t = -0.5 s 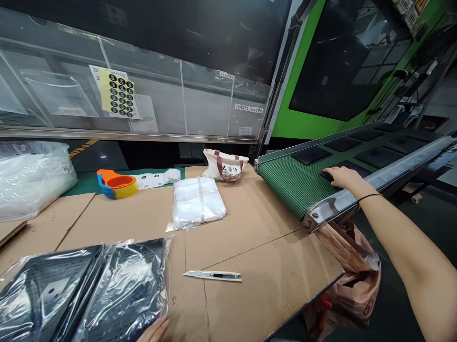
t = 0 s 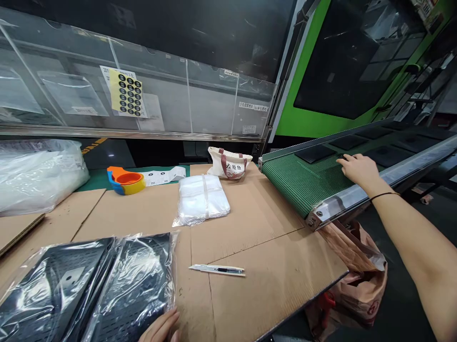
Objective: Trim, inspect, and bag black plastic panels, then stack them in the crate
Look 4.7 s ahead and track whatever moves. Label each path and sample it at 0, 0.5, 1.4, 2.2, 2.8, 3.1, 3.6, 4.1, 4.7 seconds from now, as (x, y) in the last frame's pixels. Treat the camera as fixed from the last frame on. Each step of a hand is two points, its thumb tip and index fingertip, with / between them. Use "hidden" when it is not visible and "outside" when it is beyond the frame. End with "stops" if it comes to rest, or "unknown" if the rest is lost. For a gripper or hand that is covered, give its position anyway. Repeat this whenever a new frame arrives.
black perforated plastic panel: (350, 168) (309, 161) (209, 244) (214, 257) (214, 258) (215, 250) (217, 239) (219, 238) (211, 237)
right hand: (343, 165)/(337, 162) (324, 173)/(305, 158) (250, 214)/(235, 221) (241, 226)/(236, 230) (241, 226)/(234, 232) (244, 221)/(237, 226) (246, 218)/(239, 220) (257, 218)/(242, 221) (249, 218)/(232, 224)

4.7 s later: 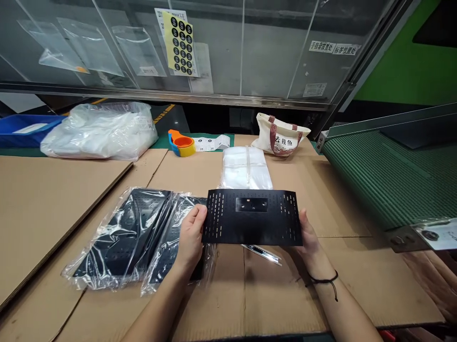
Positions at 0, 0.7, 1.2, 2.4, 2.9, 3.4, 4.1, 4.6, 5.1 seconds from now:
black perforated plastic panel: (251, 217) (250, 209) (260, 209) (262, 211) (263, 213) (256, 219) (252, 226) (249, 228) (252, 229)
left hand: (208, 207)/(206, 220) (209, 208)/(215, 204) (226, 225)/(208, 194) (237, 232)/(209, 197) (237, 231)/(210, 197) (226, 224)/(213, 198) (243, 247)/(244, 214) (232, 247)/(240, 232) (227, 235)/(236, 216)
right hand: (301, 207)/(276, 207) (282, 212)/(278, 204) (280, 215)/(306, 193) (286, 215)/(312, 196) (286, 219)/(312, 201) (296, 221)/(283, 213) (286, 226)/(273, 222) (287, 230)/(273, 225) (289, 229)/(275, 223)

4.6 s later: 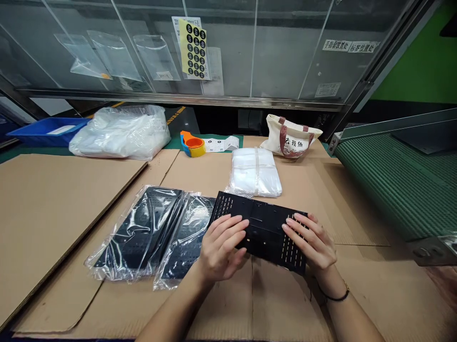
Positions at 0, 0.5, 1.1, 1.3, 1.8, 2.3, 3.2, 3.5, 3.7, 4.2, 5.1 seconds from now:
black perforated plastic panel: (258, 230) (262, 231) (263, 232) (260, 232) (261, 233) (266, 233) (293, 284) (298, 289) (296, 283) (290, 283) (322, 189)
left hand: (242, 248)/(250, 234) (236, 236)/(246, 217) (239, 242)/(246, 239) (240, 248)/(253, 242) (234, 228)/(232, 210) (249, 248)/(254, 226) outside/(248, 285) outside/(268, 321) outside/(281, 321) outside/(272, 324) (245, 191)/(249, 189)
right hand: (298, 234)/(284, 228) (300, 233)/(286, 226) (302, 231)/(292, 226) (301, 232)/(290, 226) (300, 234)/(289, 228) (301, 230)/(288, 224) (346, 257)/(324, 248) (360, 267)/(334, 253) (356, 267)/(335, 258) (349, 270)/(339, 268) (321, 213)/(317, 212)

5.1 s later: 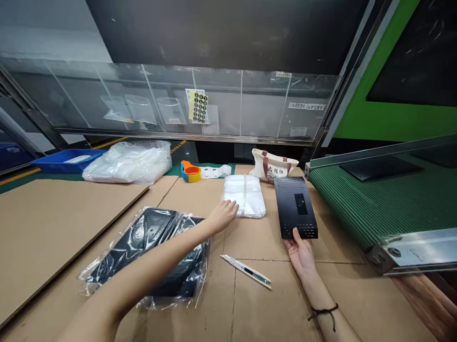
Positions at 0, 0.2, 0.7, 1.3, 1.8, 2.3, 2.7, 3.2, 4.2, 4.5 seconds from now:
black perforated plastic panel: (295, 208) (293, 208) (275, 212) (269, 216) (276, 216) (273, 217) (273, 214) (270, 218) (275, 217) (260, 227)
clear plastic bag: (243, 197) (243, 198) (241, 198) (240, 197) (240, 195) (235, 190) (223, 174) (238, 203) (239, 193) (241, 196)
left hand: (233, 212)/(237, 210) (233, 211)/(234, 214) (241, 203)/(238, 199) (240, 198)/(238, 195) (236, 194)/(232, 194) (230, 185)/(227, 186) (217, 182)/(216, 184) (245, 201)/(240, 206) (237, 193)/(233, 197) (239, 196)/(233, 203)
right hand: (294, 229)/(294, 229) (292, 229)/(293, 231) (280, 234)/(278, 236) (275, 240)/(272, 246) (280, 236)/(278, 246) (279, 235)/(275, 244) (279, 234)/(276, 243) (278, 243)/(275, 249) (290, 236)/(283, 234) (285, 236)/(282, 239)

